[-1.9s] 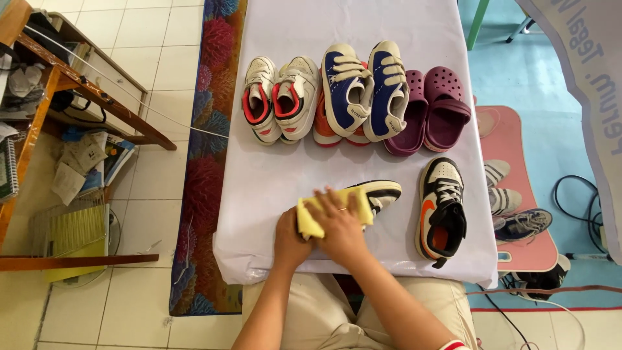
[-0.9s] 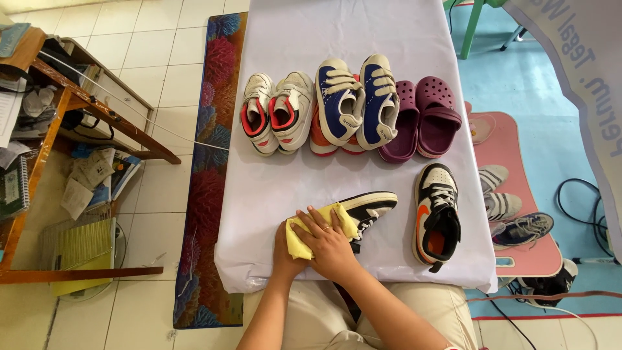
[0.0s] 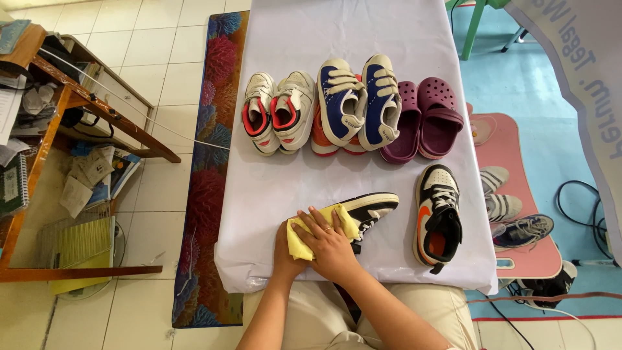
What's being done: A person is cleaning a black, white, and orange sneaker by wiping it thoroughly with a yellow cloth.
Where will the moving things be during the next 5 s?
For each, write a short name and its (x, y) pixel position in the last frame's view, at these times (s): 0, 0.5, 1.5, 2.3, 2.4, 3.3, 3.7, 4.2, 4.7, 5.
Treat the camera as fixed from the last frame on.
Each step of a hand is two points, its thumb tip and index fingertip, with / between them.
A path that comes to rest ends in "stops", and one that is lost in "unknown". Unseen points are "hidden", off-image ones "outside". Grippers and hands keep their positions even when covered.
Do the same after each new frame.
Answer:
yellow cloth: (321, 229) (365, 206) (337, 222) (382, 196) (378, 197) (374, 200) (367, 205) (327, 231) (362, 212) (382, 200)
right hand: (301, 252)/(292, 228) (346, 222)/(347, 190) (319, 245)/(312, 213) (371, 206)/(377, 182) (364, 209)/(368, 184) (359, 213)/(359, 186) (345, 220)/(346, 194) (317, 252)/(297, 231) (348, 230)/(339, 197) (371, 214)/(374, 183)

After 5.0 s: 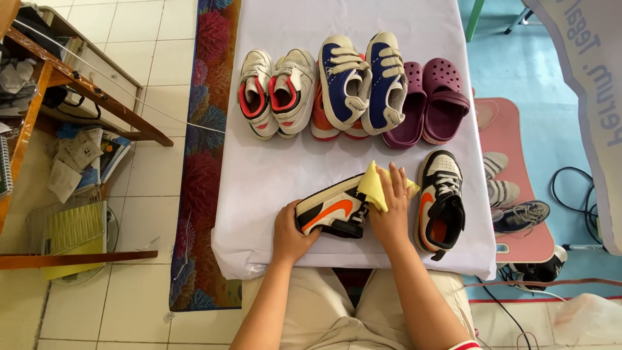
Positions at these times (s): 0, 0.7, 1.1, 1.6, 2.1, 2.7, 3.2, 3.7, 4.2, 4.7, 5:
yellow cloth: (385, 186) (325, 212) (361, 196) (385, 185) (317, 220) (384, 178) (319, 220) (384, 185) (324, 214) (362, 195) (386, 183)
left hand: (318, 230)/(301, 203) (315, 229)/(302, 205) (316, 232)/(303, 204) (316, 233)/(303, 204) (310, 231)/(305, 213) (325, 241)/(303, 203) (319, 229)/(306, 201) (312, 232)/(305, 200) stops
right hand: (373, 200)/(377, 168) (306, 241)/(299, 208) (341, 214)/(339, 180) (372, 194)/(379, 171) (298, 245)/(289, 212) (373, 187)/(380, 166) (302, 247)/(293, 213) (370, 193)/(377, 172) (305, 237)/(299, 205) (348, 210)/(345, 178) (382, 188)/(390, 170)

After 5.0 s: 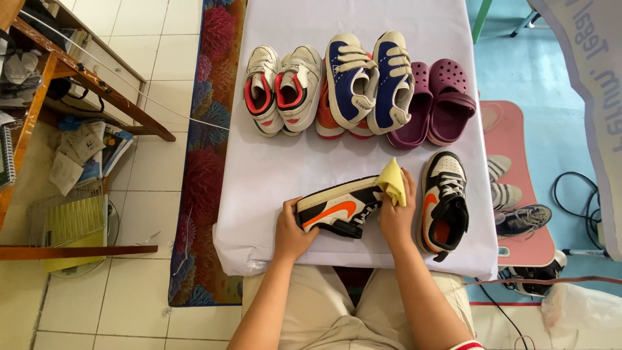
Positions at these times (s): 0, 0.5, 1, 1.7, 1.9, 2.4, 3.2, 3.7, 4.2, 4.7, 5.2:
yellow cloth: (392, 183) (371, 196) (329, 214) (396, 186) (392, 186) (325, 217) (390, 187) (377, 193) (339, 211) (391, 186) (367, 197)
right hand: (388, 188)/(396, 170) (357, 208)/(359, 180) (307, 234)/(303, 203) (391, 192)/(401, 172) (388, 194)/(397, 173) (308, 243)/(298, 209) (381, 197)/(389, 170) (358, 208)/(362, 178) (321, 231)/(313, 201) (382, 194)/(393, 169) (349, 216)/(347, 182)

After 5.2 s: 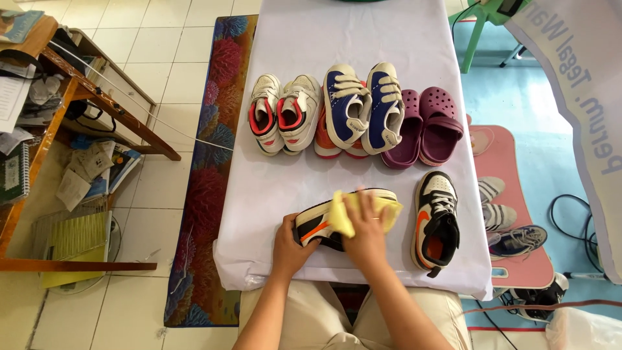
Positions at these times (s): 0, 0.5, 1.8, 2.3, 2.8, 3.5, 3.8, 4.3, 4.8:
yellow cloth: (363, 213) (353, 217) (352, 214) (387, 199) (317, 226) (383, 203) (375, 210) (325, 234) (385, 205)
right hand: (345, 231)/(343, 198) (338, 236)/(330, 205) (336, 230)/(331, 198) (379, 210)/(392, 187) (302, 251)/(289, 222) (375, 217)/(380, 187) (359, 222)/(361, 194) (316, 258)/(299, 229) (374, 217)/(378, 190)

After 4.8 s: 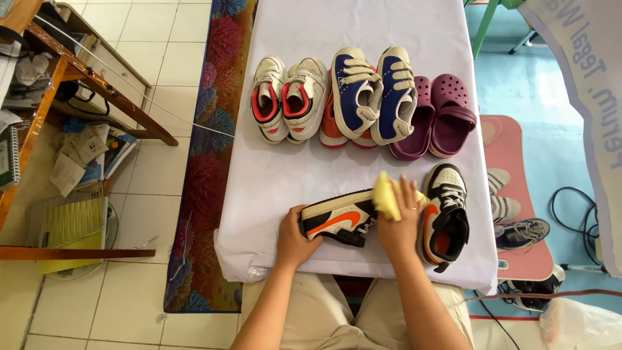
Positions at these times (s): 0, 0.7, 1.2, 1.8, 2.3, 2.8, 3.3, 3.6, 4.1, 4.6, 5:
yellow cloth: (394, 196) (323, 218) (370, 201) (392, 195) (342, 226) (371, 212) (392, 213) (395, 210) (328, 221) (355, 209) (396, 196)
right hand: (381, 209)/(387, 181) (307, 247)/(293, 216) (351, 219)/(349, 186) (386, 202)/(396, 181) (327, 239)/(314, 214) (353, 229)/(352, 198) (385, 225)/(395, 195) (387, 223)/(398, 192) (314, 245)/(304, 215) (337, 227)/(333, 196) (387, 205)/(395, 180)

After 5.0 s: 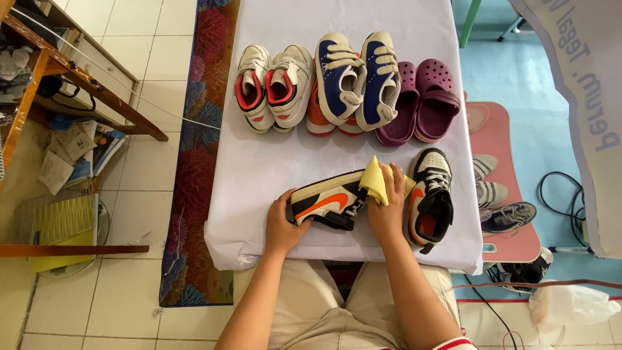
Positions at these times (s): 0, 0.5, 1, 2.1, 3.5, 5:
yellow cloth: (381, 181) (351, 188) (327, 200) (318, 209) (380, 192) (369, 182)
right hand: (372, 190)/(380, 164) (333, 206)/(329, 178) (314, 221)/(304, 191) (302, 235)/(291, 202) (368, 197)/(380, 174) (349, 197)/(355, 165)

